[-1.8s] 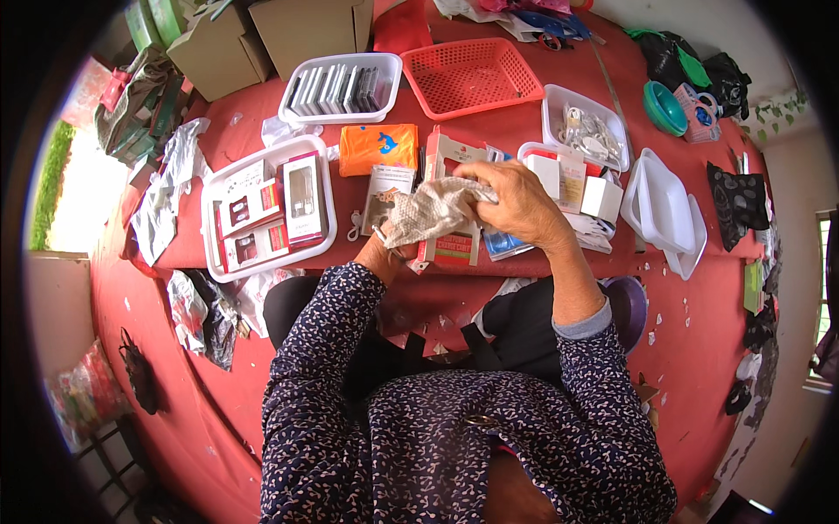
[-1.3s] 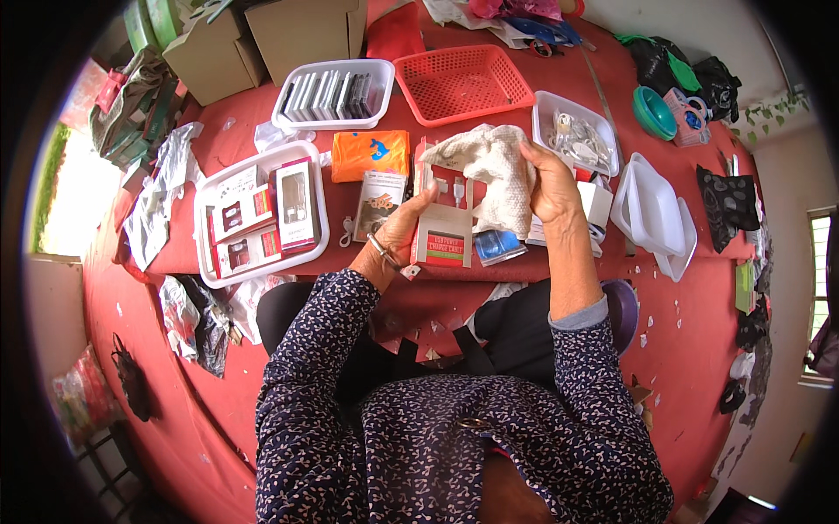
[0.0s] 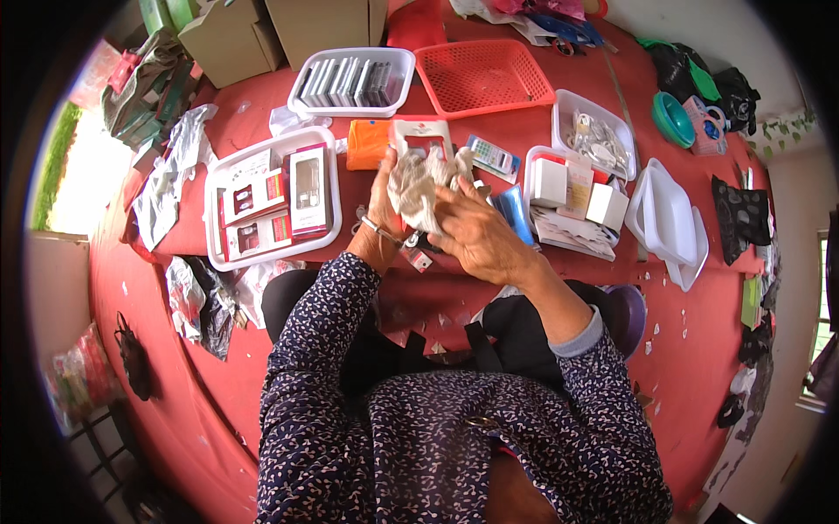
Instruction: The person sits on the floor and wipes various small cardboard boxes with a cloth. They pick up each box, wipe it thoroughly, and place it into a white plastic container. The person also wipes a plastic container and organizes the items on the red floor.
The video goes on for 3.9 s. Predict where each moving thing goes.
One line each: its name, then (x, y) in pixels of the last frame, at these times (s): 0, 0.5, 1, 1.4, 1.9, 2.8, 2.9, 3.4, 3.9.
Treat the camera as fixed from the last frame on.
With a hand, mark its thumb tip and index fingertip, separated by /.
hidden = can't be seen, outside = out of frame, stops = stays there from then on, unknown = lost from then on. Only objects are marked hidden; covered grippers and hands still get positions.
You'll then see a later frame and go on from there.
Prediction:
off-white wiping cloth: (422, 186) (536, 136) (510, 159) (509, 187) (500, 209) (552, 138) (512, 108) (508, 189) (508, 184)
red and white USB cable box: (421, 164) (437, 169) (452, 181) (462, 182) (458, 160) (446, 169) (457, 185) (357, 155) (264, 229)
left hand: (392, 149)/(437, 148) (395, 142)/(447, 142) (413, 147)/(471, 152) (464, 190)/(475, 172) (452, 168)/(450, 153) (399, 140)/(461, 144) (424, 151)/(480, 163) (337, 139)/(352, 140) (232, 216)/(237, 235)
right hand: (433, 238)/(430, 216) (541, 143)/(528, 134) (523, 145)/(512, 143) (521, 141)/(499, 147) (479, 175)/(479, 166) (577, 125)/(555, 124) (508, 140)/(505, 136) (534, 141)/(514, 144) (529, 143)/(511, 149)

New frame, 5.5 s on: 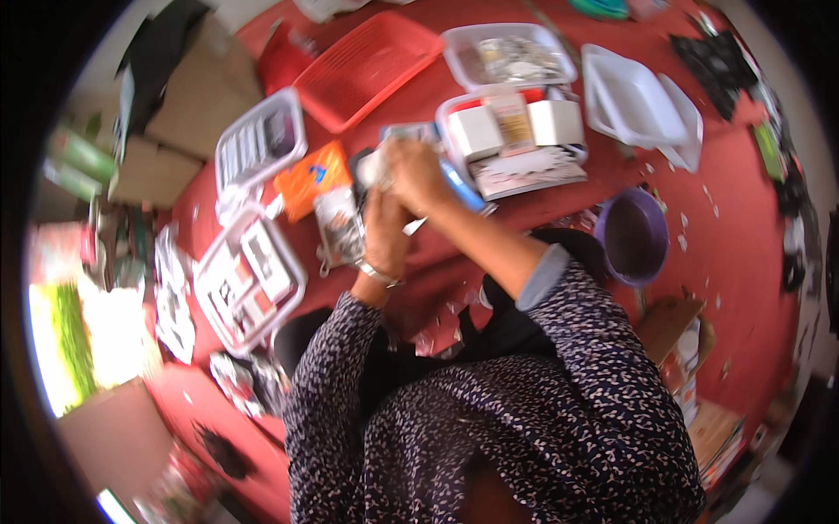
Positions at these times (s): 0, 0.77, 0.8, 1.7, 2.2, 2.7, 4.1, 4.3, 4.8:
off-white wiping cloth: (376, 166) hidden hidden (414, 211) (415, 209) (393, 208) (432, 153) (405, 187) (397, 184)
flat picture package with orange lettering: (340, 227) (340, 227) (340, 227) (340, 227) (336, 222) (286, 175) (394, 239) (314, 210) (321, 193)
left hand: (405, 197)/(395, 173) (453, 296)/(447, 285) (452, 298)/(448, 286) (381, 264)/(377, 261) (339, 235)/(339, 235) (285, 206)/(286, 191) (403, 260)/(411, 224) (332, 223)/(332, 192) (319, 200)/(348, 186)
right hand: (389, 140)/(394, 152) (428, 207)/(380, 171) (429, 210)/(378, 179) (402, 181)/(403, 170) (407, 175)/(416, 169) (371, 156)/(380, 175) (426, 121)/(425, 122) (384, 150)/(381, 164) (354, 240)/(363, 225)

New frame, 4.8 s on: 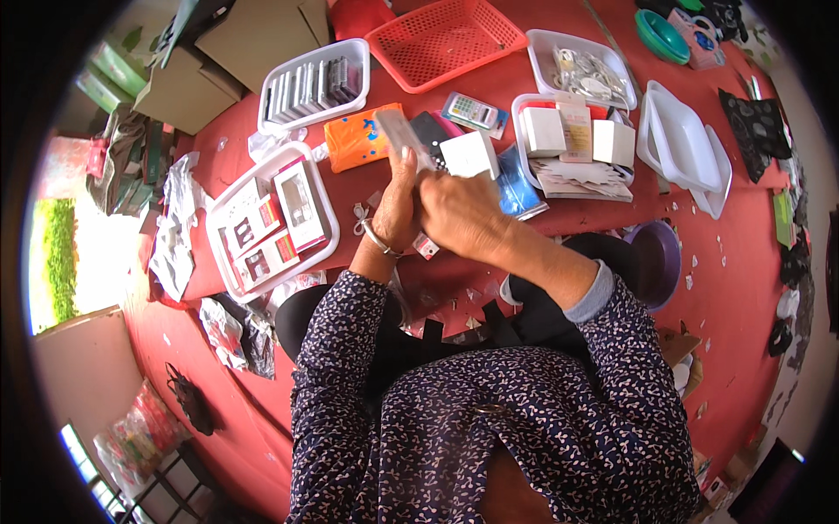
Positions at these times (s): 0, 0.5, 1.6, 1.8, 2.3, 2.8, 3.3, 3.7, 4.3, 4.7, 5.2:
off-white wiping cloth: (496, 154) (504, 144) (484, 174) (466, 185) (512, 167) (519, 168) (496, 155) (492, 159) (511, 137) (574, 108) (490, 214)
flat picture package with orange lettering: (405, 141) (412, 173) (395, 168) (438, 136) (448, 167) (454, 163) (388, 158) (300, 201) stops
left hand: (400, 148)/(426, 145) (349, 150)/(433, 134) (341, 147)/(420, 131) (427, 160)/(420, 127) (422, 179)/(433, 165) (432, 186)/(439, 165) (364, 172)/(354, 156) (280, 208)/(267, 206) (329, 233)/(307, 194) (370, 196)/(366, 194) (383, 247)/(375, 239)
right hand: (426, 199)/(437, 187) (513, 88)/(506, 96) (477, 123)/(475, 133) (437, 140)/(440, 138) (483, 115)/(461, 119) (493, 110)/(480, 111) (492, 98)/(487, 108) (488, 103)/(481, 113) (523, 84)/(513, 89) (603, 71)/(595, 71) (433, 241)/(439, 234)

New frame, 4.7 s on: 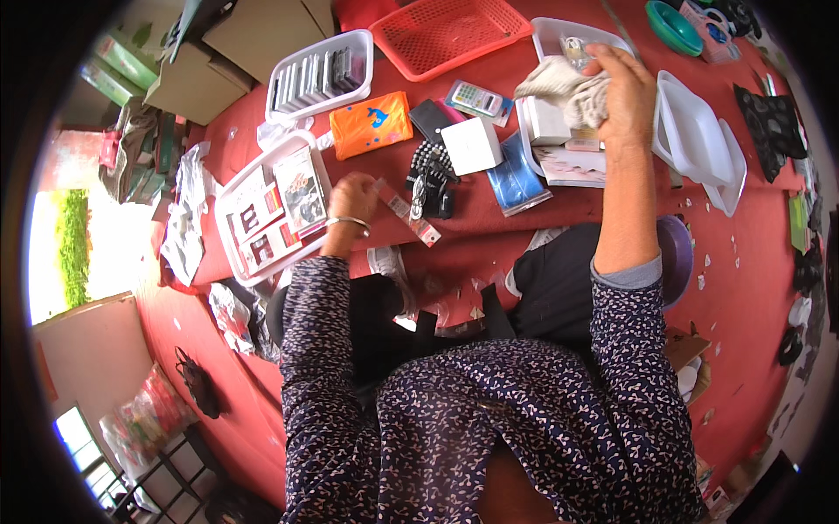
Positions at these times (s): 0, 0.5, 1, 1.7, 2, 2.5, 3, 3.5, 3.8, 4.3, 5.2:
off-white wiping cloth: (566, 89) (474, 202) (481, 225) (487, 218) (488, 210) hidden hidden hidden hidden (491, 166) (497, 148)
white cube cardboard box: (472, 145) (472, 145) (472, 145) (472, 145) (478, 143) (395, 89) (445, 140) (392, 132) (441, 96) (421, 158) (445, 123)
left hand: (369, 184)/(366, 183) (384, 236)/(377, 229) (421, 236)/(408, 222) (455, 185)/(430, 137) (474, 166)/(470, 110) (360, 93)/(388, 78) (398, 143)/(438, 123) (342, 134)/(384, 118) (352, 118)/(420, 112) (407, 116)/(424, 114) (387, 126)/(427, 118)
right hand: (595, 50)/(586, 50) (423, 227)/(430, 220) (437, 257)/(442, 252) (441, 241)/(446, 232) (444, 234)/(450, 231) (489, 162)/(501, 169) (502, 88)/(507, 96) (442, 180)/(442, 97) (457, 136)/(491, 70) (468, 82)/(483, 79) (476, 86)/(470, 95)

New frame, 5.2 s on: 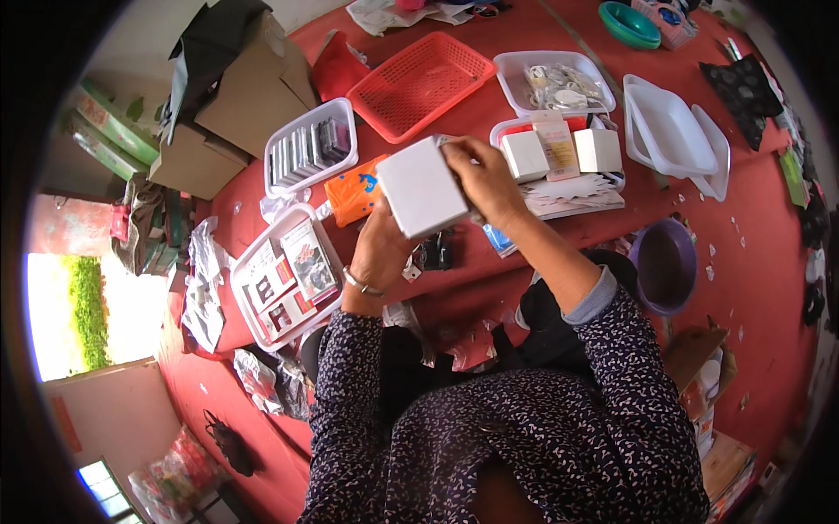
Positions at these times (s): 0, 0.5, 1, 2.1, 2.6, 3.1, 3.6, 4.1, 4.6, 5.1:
off-white wiping cloth: (482, 204) (476, 193) (424, 166) (444, 183) (417, 248) (428, 250) stops
white cube cardboard box: (422, 187) (316, 199) (367, 215) (294, 213) (316, 204) (373, 204) (423, 197) (450, 204) (455, 209) (455, 209)
white cube cardboard box: (524, 155) (524, 155) (524, 155) (524, 155) (524, 155) (524, 155) (524, 155) (524, 155) (517, 149) (536, 109)
left hand: (370, 200)/(407, 184) (283, 219)/(317, 183) (334, 216)/(378, 193) (274, 230)/(302, 193) (301, 219)/(321, 190) (353, 207)/(383, 193) (417, 211)/(423, 211) (420, 226)/(426, 217) (422, 229)/(429, 223) (405, 222)/(412, 214)
right hand: (443, 149)/(441, 155) (475, 138)/(469, 145) (446, 116)/(436, 117) (434, 151)/(433, 157) (418, 231)/(412, 223) (391, 187)/(393, 182) (436, 182)/(439, 175) (445, 204)/(474, 172) (508, 166)/(541, 136) (539, 102)/(547, 100)

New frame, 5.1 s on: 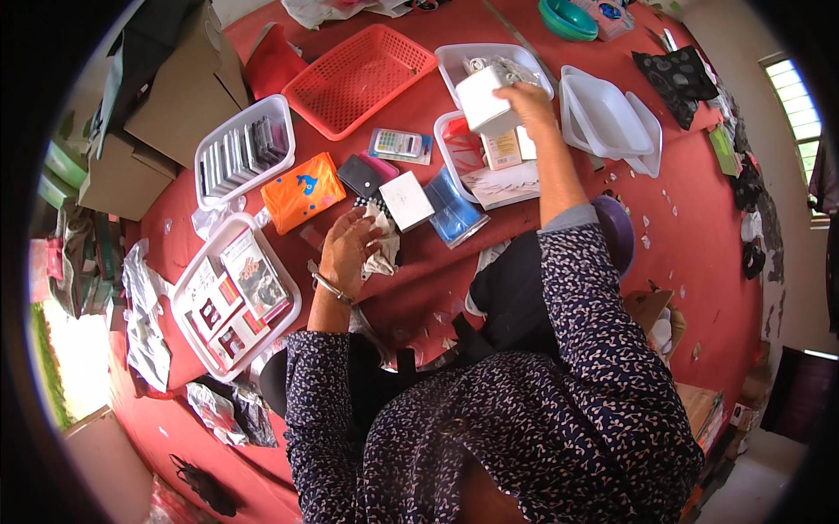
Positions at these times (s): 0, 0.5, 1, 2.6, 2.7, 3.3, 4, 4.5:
white cube cardboard box: (488, 101) (362, 198) (352, 197) (321, 188) (322, 185) (307, 189) (316, 184) (362, 187)
empty white plastic tray: (607, 114) (607, 114) (607, 114) (607, 114) (607, 114) (606, 117) (631, 108) (409, 183)
left hand: (361, 221)/(365, 212) (335, 206)/(355, 190) (377, 240)/(337, 173) (288, 216)/(280, 204) (292, 212)/(286, 199) (272, 210)/(278, 198) (272, 210)/(280, 196) (312, 186)/(300, 166)
right hand: (491, 94)/(497, 91) (383, 187)/(378, 169) (394, 225)/(372, 151) (315, 182)/(317, 180) (316, 181)/(317, 178) (619, 134)/(626, 153) (645, 154)/(644, 152) (488, 173)/(482, 170)

